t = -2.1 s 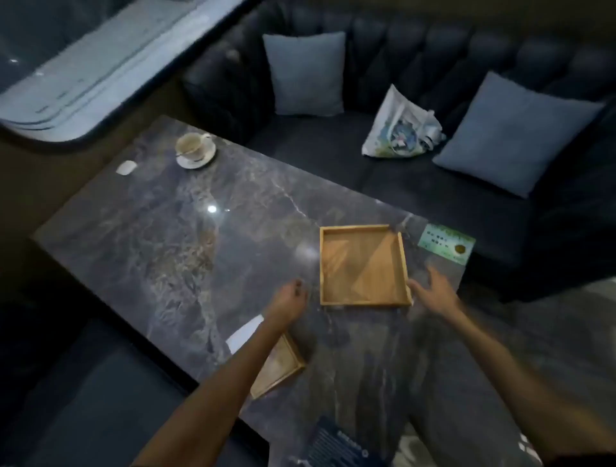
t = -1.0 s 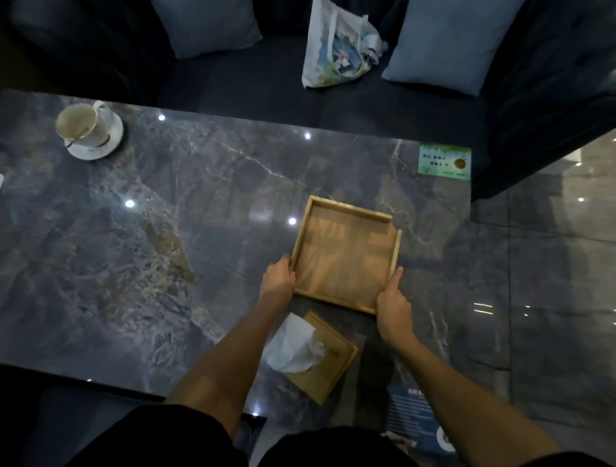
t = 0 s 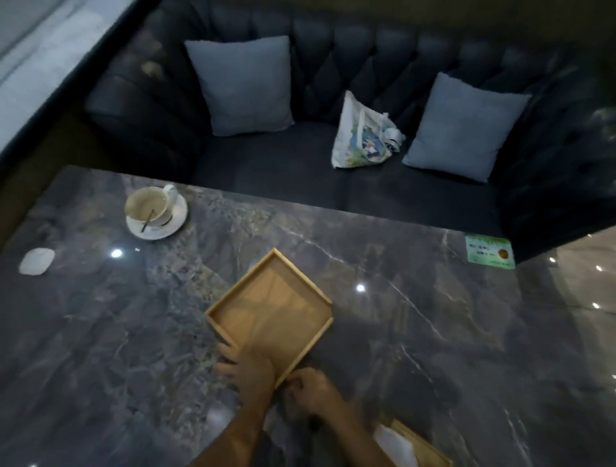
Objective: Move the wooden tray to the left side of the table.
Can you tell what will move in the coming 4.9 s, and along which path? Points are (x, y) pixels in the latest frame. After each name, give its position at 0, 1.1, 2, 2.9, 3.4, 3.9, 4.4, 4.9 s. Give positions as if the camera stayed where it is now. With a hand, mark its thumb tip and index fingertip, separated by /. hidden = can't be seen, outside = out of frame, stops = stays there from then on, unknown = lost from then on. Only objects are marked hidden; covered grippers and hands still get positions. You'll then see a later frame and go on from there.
square wooden tray: (271, 316) (253, 386) (114, 366) outside outside (0, 327) outside outside
left hand: (258, 356)/(223, 351) (239, 427)/(222, 430) (56, 412)/(55, 420) outside outside outside outside outside
right hand: (289, 389)/(289, 385) (312, 407)/(319, 396) (127, 431)/(141, 422) (12, 344)/(62, 300) (27, 306)/(63, 274) (17, 313)/(51, 276) (26, 315)/(60, 283) (42, 317)/(69, 291)

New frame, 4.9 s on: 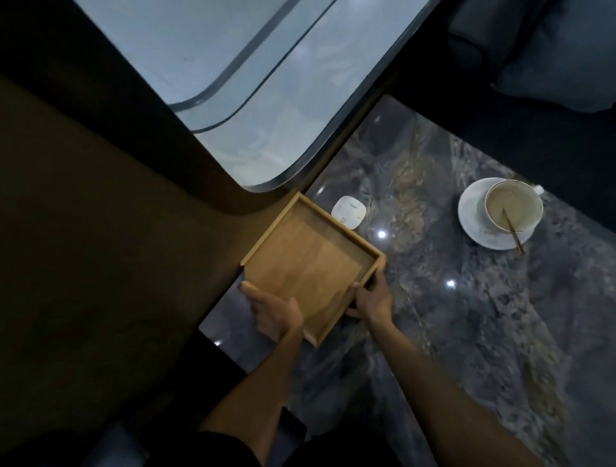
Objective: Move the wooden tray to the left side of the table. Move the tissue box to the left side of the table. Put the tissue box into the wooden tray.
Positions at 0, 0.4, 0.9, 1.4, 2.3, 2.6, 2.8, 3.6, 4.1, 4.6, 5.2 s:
wooden tissue box: outside outside outside outside outside outside outside (424, 451) (407, 454) (314, 415) (253, 362)
left hand: (287, 299)/(240, 287) (282, 300)/(244, 291) (463, 442)/(455, 391) outside outside outside outside outside outside outside/(286, 420) (250, 402)/(224, 370)
right hand: (355, 284)/(375, 262) (354, 290)/(379, 268) outside/(556, 432) outside outside outside outside outside outside (343, 464)/(342, 420) (278, 383)/(287, 362)

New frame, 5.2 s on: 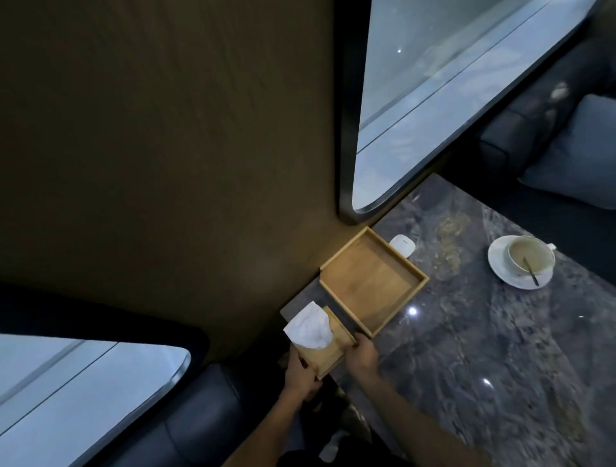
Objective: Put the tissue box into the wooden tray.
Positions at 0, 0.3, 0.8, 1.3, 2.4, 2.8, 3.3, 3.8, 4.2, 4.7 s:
wooden tissue box: (320, 341) (315, 329) (316, 328) (320, 327) (306, 301) stops
left hand: (324, 355)/(304, 335) (307, 333)/(288, 316) (293, 316)/(285, 306) (295, 317)/(298, 311) (300, 312)/(296, 305) (303, 313)/(300, 304) (307, 308)/(295, 300) (287, 294)/(290, 294) (290, 304)/(290, 300) (300, 307)/(294, 295)
right hand: (345, 346)/(350, 338) (333, 325)/(337, 304) (329, 305)/(326, 305) (328, 350)/(331, 350) (328, 320)/(325, 325) (380, 309)/(383, 307) (379, 310)/(384, 310) (306, 276)/(309, 276) (304, 280)/(309, 285) (372, 291)/(388, 287)

